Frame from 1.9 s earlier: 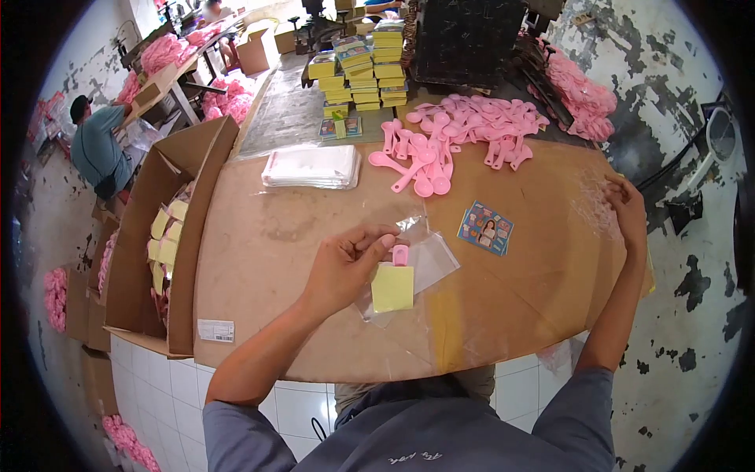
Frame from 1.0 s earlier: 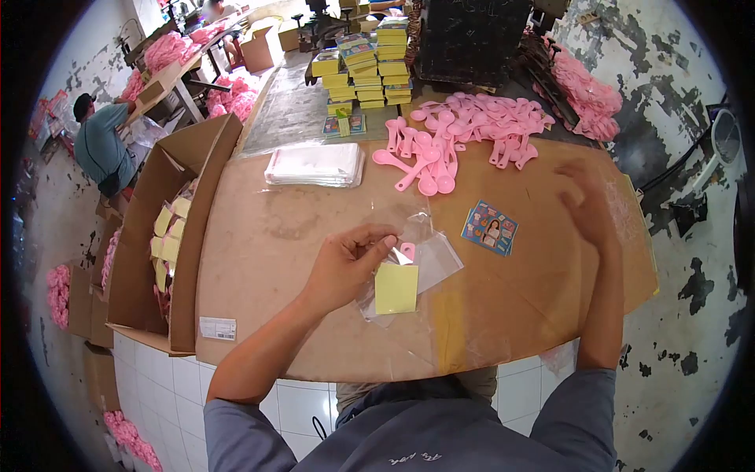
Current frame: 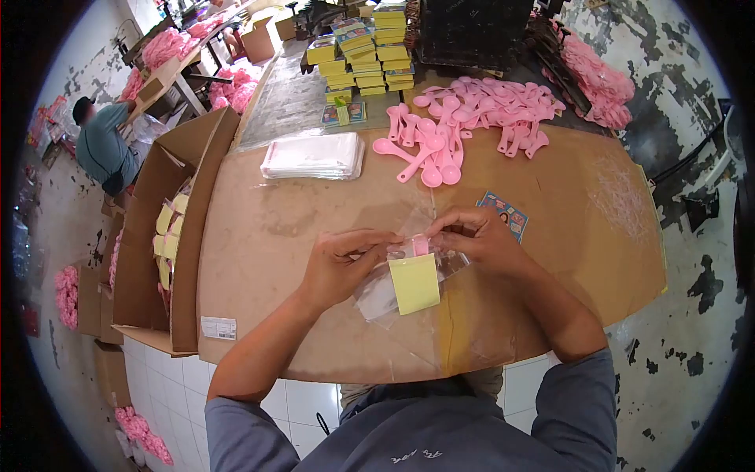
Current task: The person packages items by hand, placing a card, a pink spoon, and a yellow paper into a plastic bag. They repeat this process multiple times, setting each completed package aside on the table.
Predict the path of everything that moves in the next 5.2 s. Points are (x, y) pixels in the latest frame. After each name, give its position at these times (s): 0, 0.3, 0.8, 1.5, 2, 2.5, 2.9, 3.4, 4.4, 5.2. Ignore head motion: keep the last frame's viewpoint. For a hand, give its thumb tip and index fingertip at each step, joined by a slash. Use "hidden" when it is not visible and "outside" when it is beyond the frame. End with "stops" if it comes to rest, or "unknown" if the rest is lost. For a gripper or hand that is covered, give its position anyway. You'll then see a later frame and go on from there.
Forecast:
clear packet with yellow-backed card and pink spoon: (414, 277) (417, 279) (417, 281) (398, 246) hidden hidden hidden hidden hidden hidden
clear plastic bag: (381, 295) (381, 295) (381, 295) (381, 295) (381, 295) (410, 275) (403, 235) (389, 264) (400, 284) (372, 287)
blue picture card with yellow back: (504, 216) (504, 216) (504, 216) (504, 216) (504, 216) (497, 222) (500, 221) (488, 210) (423, 263) (379, 280)
left hand: (380, 251)/(395, 239) (384, 254)/(398, 242) (392, 252)/(395, 241) (367, 233)/(371, 226) (311, 190)/(312, 177) (397, 257)/(388, 248) (390, 244)/(384, 204) (397, 247)/(402, 212) (407, 272)/(402, 216) (398, 260)/(396, 216)
right hand: (437, 242)/(428, 235) (444, 242)/(431, 237) (436, 246)/(429, 232) (443, 233)/(438, 226) (478, 204)/(479, 188) (501, 226)/(501, 201) (506, 223)/(507, 197) (490, 218)/(490, 195) (439, 248)/(430, 222) (461, 156)/(460, 153)

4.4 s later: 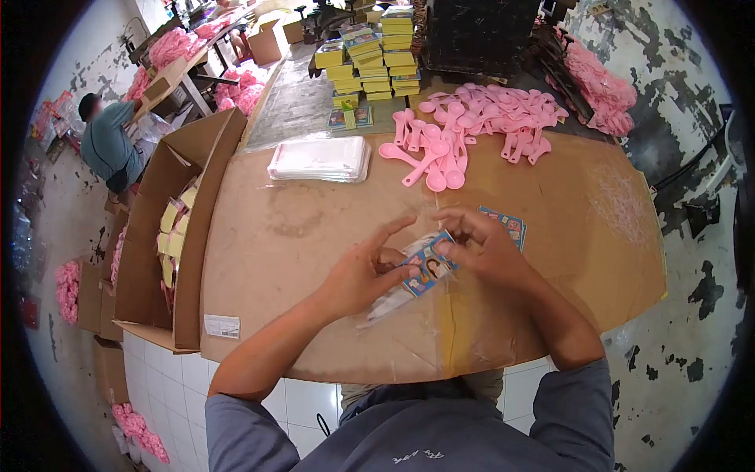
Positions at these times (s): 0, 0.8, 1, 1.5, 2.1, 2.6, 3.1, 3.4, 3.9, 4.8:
clear plastic bag: (407, 281) (379, 284) (373, 291) (379, 287) (380, 283) (371, 286) (325, 319) (314, 343) (340, 342) (381, 291)
blue picture card with yellow back: (428, 263) (379, 284) (373, 289) (379, 289) (383, 284) (372, 283) (335, 313) (324, 350) (353, 341) (387, 297)
pink plastic spoon: hidden hidden hidden (466, 182) (420, 223) (384, 296) (407, 251) (393, 305) (379, 326) (397, 299)
left hand: (411, 273)/(408, 219) (402, 262)/(401, 218) (400, 258)/(402, 220) (404, 257)/(411, 232) (405, 254)/(411, 242) (399, 256)/(412, 245) (399, 271)/(408, 224) (398, 260)/(406, 229) (402, 271)/(401, 225) (393, 239)/(402, 222)
right hand: (442, 250)/(434, 225) (466, 161)/(464, 159) (460, 145)/(463, 139) (465, 181)/(465, 148) (429, 207)/(433, 164) (428, 232)/(409, 218) (433, 240)/(430, 224) (428, 229)/(425, 212) (414, 239)/(412, 222) (622, 199)/(624, 174)

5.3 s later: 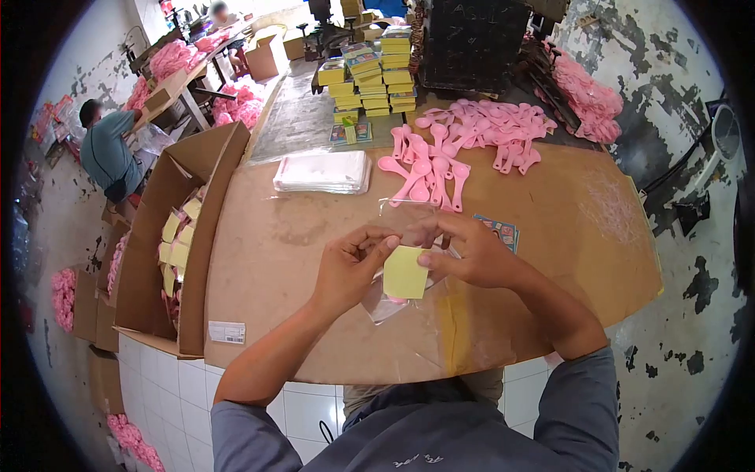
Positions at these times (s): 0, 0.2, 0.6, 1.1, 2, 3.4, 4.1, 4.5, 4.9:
clear plastic bag: (407, 258) (409, 265) (418, 268) (421, 269) (422, 257) hidden hidden hidden hidden
blue picture card with yellow back: (406, 273) (408, 272) (418, 268) (421, 268) (422, 254) hidden hidden hidden hidden
pink plastic spoon: (398, 299) (400, 300) (412, 301) (416, 299) (422, 289) hidden hidden hidden hidden
clear plastic bag: (383, 302) (383, 302) (383, 302) (383, 302) (383, 302) (413, 270) (407, 268) (398, 275) (382, 256)
blue picture card with yellow back: (498, 235) (498, 235) (498, 235) (498, 235) (498, 235) (498, 235) (486, 229) (436, 272) (441, 262)
left hand: (393, 241)/(399, 240) (394, 246)/(400, 239) (394, 245)/(403, 238) (388, 239)/(403, 240) (401, 259)/(404, 236) (406, 265)/(402, 246) (401, 257)/(399, 241) (397, 250)/(399, 244) (371, 230)/(377, 224)
right hand: (425, 260)/(417, 235) (427, 249)/(420, 241) (438, 241)/(430, 235) (449, 242)/(435, 240) (445, 241)/(437, 222) (557, 205)/(554, 191) (502, 228)/(497, 217) (447, 273)/(436, 264) (448, 270)/(435, 262)

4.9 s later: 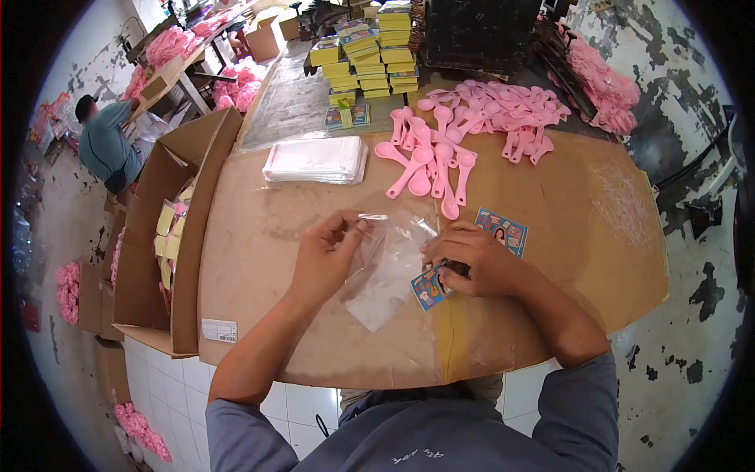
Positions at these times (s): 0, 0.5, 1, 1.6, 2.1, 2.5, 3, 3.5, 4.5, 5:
clear plastic bag: (375, 257) (397, 270) (398, 275) (398, 287) (398, 296) (406, 265) (398, 274) (392, 273) (386, 278) (384, 303)
blue picture card with yellow back: (434, 284) (442, 235) (440, 247) (433, 260) (422, 276) (412, 255) (391, 281) (386, 277) (391, 284) (387, 297)
pink plastic spoon: (464, 173) (464, 173) (464, 173) (464, 173) (464, 173) (464, 173) (464, 173) (468, 175) (384, 284) (393, 302)
left hand: (363, 228)/(371, 221) (392, 250)/(397, 247) (403, 266)/(407, 251) (404, 268)/(408, 238) (406, 270)/(411, 237) (404, 262)/(399, 225) (401, 259)/(401, 227) (396, 256)/(401, 234) (393, 250)/(402, 238) (394, 268)/(408, 242)
right hand: (448, 273)/(433, 264) (454, 234)/(450, 219) (455, 235)/(452, 223) (444, 248)/(441, 236) (431, 257)/(428, 234) (430, 258)/(429, 227) (450, 241)/(436, 224) (477, 189)/(467, 171) (428, 227)/(418, 207) (433, 273)/(421, 265)

